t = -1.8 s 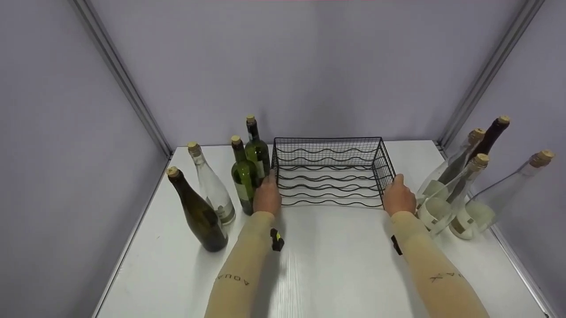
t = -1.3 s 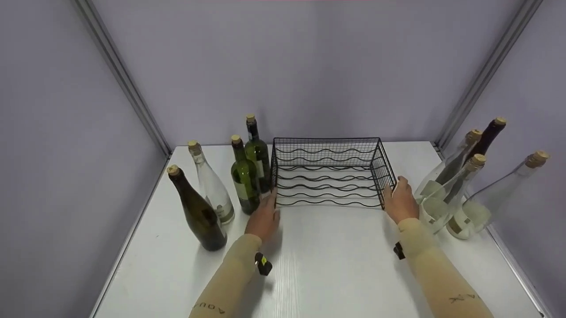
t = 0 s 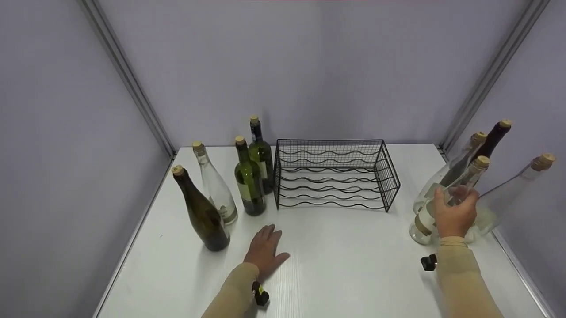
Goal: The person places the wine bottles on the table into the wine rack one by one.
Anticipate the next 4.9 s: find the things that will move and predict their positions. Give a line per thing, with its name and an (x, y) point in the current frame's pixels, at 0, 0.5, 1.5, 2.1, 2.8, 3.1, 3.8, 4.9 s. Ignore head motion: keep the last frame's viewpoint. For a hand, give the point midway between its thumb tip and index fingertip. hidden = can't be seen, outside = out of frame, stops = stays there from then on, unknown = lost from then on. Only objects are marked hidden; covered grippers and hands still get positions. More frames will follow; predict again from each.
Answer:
clear corked wine bottle: (442, 208) (426, 209) (352, 211) (330, 221) (319, 222) (317, 226) (314, 226) (317, 222)
left hand: (283, 242) (282, 243) (286, 241) (318, 209) (315, 207) (305, 213) (283, 233) (300, 246)
right hand: (448, 188) (428, 191) (347, 196) (320, 205) (308, 217) (304, 222) (359, 184) (391, 175)

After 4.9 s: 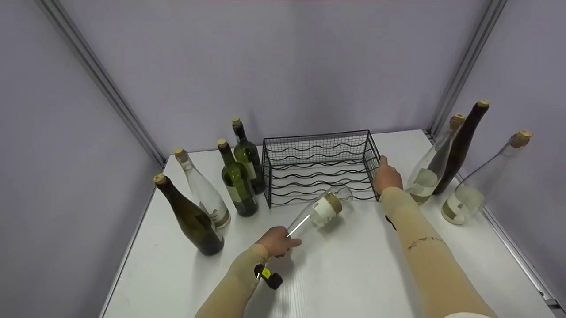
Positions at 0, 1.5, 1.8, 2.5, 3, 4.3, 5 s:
clear corked wine bottle: (310, 218) (281, 189) stops
left hand: (294, 243) (286, 215) (281, 212) (280, 226) (282, 230) stops

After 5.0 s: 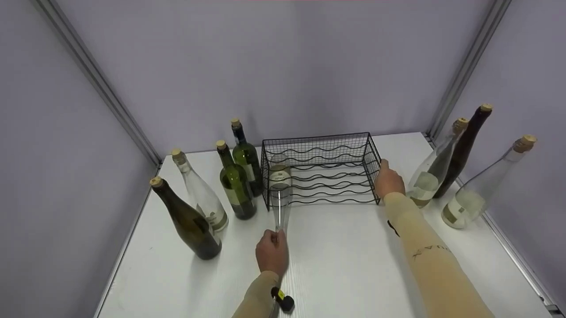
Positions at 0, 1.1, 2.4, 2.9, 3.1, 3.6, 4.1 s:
clear corked wine bottle: (433, 171) (433, 171) (433, 171) (429, 171) (429, 172) (425, 180) (419, 190)
right hand: (380, 167) (445, 155) (444, 148) (436, 153) (434, 154) (427, 163) (419, 173)

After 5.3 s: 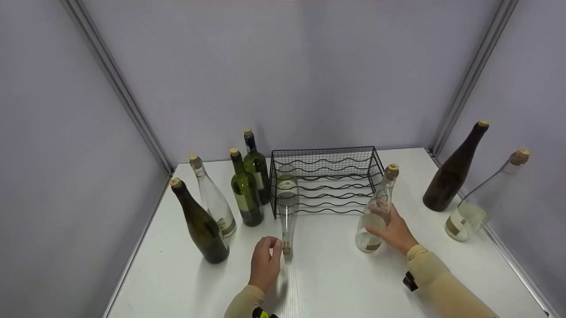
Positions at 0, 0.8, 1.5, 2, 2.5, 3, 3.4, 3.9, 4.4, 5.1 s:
clear corked wine bottle: (376, 216) (375, 207) (366, 212) (347, 237) (338, 258) (338, 260) (332, 249) (326, 234) (320, 216) (312, 202)
left hand: (279, 242) (277, 239) (281, 229) (292, 221) (314, 261) (315, 268) (312, 263) (314, 255) (319, 234) (317, 222)
right hand: (371, 212) (369, 216) (362, 222) (352, 242) (345, 259) (342, 261) (348, 225) (375, 174) (368, 183) (368, 187)

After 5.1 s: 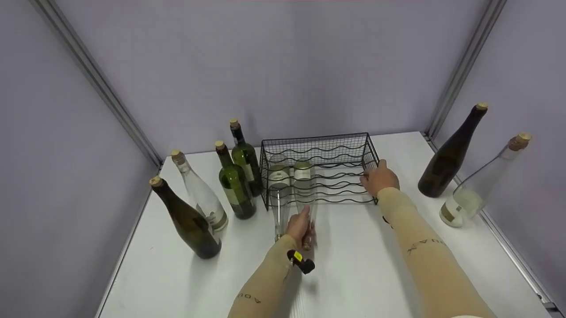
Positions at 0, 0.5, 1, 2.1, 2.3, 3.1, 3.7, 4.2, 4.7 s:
left hand: (310, 213) (310, 210) (307, 213) (310, 224) (310, 225) (311, 225) (310, 226) (309, 243) (212, 239)
right hand: (362, 175) (362, 176) (362, 176) (362, 176) (362, 176) (362, 176) (362, 176) (361, 175) (371, 167)

